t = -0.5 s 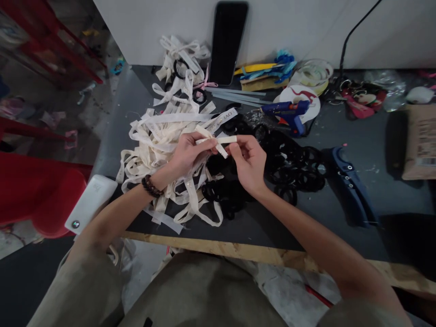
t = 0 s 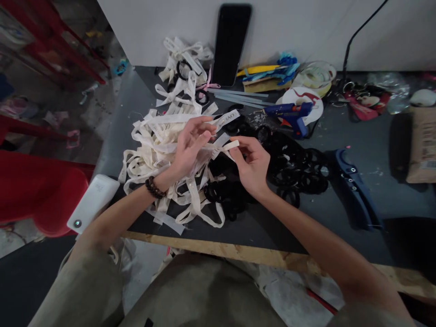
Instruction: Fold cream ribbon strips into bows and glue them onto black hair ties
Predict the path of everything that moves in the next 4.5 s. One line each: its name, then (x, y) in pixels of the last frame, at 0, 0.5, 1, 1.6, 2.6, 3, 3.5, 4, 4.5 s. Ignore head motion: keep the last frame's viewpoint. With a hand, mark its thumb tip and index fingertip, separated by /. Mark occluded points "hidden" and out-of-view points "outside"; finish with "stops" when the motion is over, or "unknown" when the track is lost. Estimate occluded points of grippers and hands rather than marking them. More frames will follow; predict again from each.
cream ribbon bow: (223, 148) (225, 147) (212, 129) (213, 132) (226, 144) (227, 148) stops
left hand: (214, 132)/(213, 123) (228, 148)/(225, 149) (211, 130)/(208, 132) (213, 134)/(210, 134) (226, 143)/(223, 148) (233, 152)/(221, 154) (231, 154)/(217, 151) (230, 160)/(216, 147) (229, 156)/(207, 146)
right hand: (227, 143)/(226, 141) (224, 146)/(224, 152) (217, 202)/(206, 192) (254, 170)/(243, 180) (224, 144)/(220, 147) (222, 148)/(227, 153) (224, 149)/(218, 144) (225, 148)/(218, 149) (221, 148)/(217, 149)

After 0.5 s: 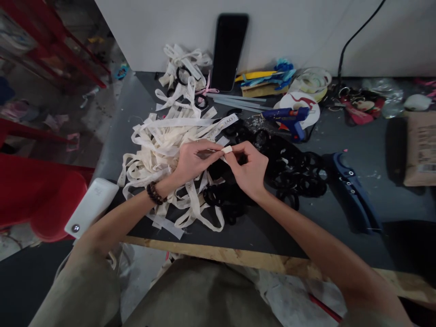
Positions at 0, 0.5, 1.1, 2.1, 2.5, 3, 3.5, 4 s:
cream ribbon bow: (224, 151) (211, 133) (212, 135) (224, 147) (226, 152) stops
left hand: (227, 151)/(224, 153) (210, 134)/(207, 135) (212, 137)/(209, 137) (224, 146)/(222, 151) (232, 156)/(220, 157) (230, 157)/(216, 154) (228, 163)/(215, 151) (228, 159)/(206, 149)
right hand: (223, 150)/(223, 155) (217, 205)/(205, 195) (253, 174)/(242, 183) (223, 148)/(219, 150) (221, 151)/(226, 156) (223, 152)/(217, 147) (224, 151)/(217, 152) (220, 151)/(216, 152)

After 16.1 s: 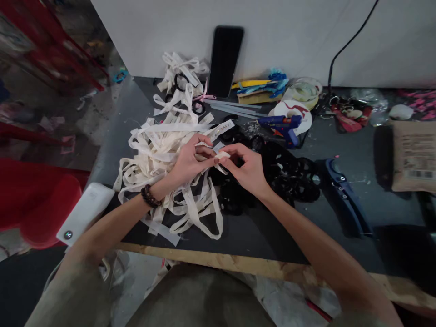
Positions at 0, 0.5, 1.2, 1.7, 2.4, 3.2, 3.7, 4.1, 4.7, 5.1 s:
cream ribbon bow: (219, 158) (219, 157) (213, 150) (217, 157) (220, 160) (220, 160) (219, 160) (221, 164) stops
left hand: (225, 160)/(207, 148) (222, 157)/(210, 137) (218, 149)/(208, 141) (225, 157)/(218, 159) (222, 157)/(217, 161) (225, 158)/(215, 161) (224, 159)/(216, 149) (226, 167)/(218, 150) (224, 161)/(221, 144) (224, 165)/(223, 144)
right hand: (214, 155)/(215, 156) (216, 153)/(217, 157) (217, 155)/(218, 155) (217, 155)/(214, 153) (218, 154)/(219, 160) (223, 156)/(212, 149) (222, 156)/(214, 158) (218, 160)/(214, 158) (220, 156)/(214, 157) (219, 157)/(218, 157)

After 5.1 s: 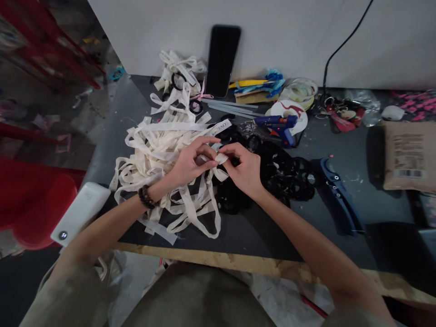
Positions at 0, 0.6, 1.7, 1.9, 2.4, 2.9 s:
cream ribbon bow: (220, 162) (220, 165) (218, 160) (218, 163) (213, 156) (217, 156)
left hand: (222, 164)/(220, 144) (222, 158)/(218, 162) (216, 154)/(205, 151) (218, 158)/(208, 152) (209, 149)/(202, 138) (216, 152)/(208, 133)

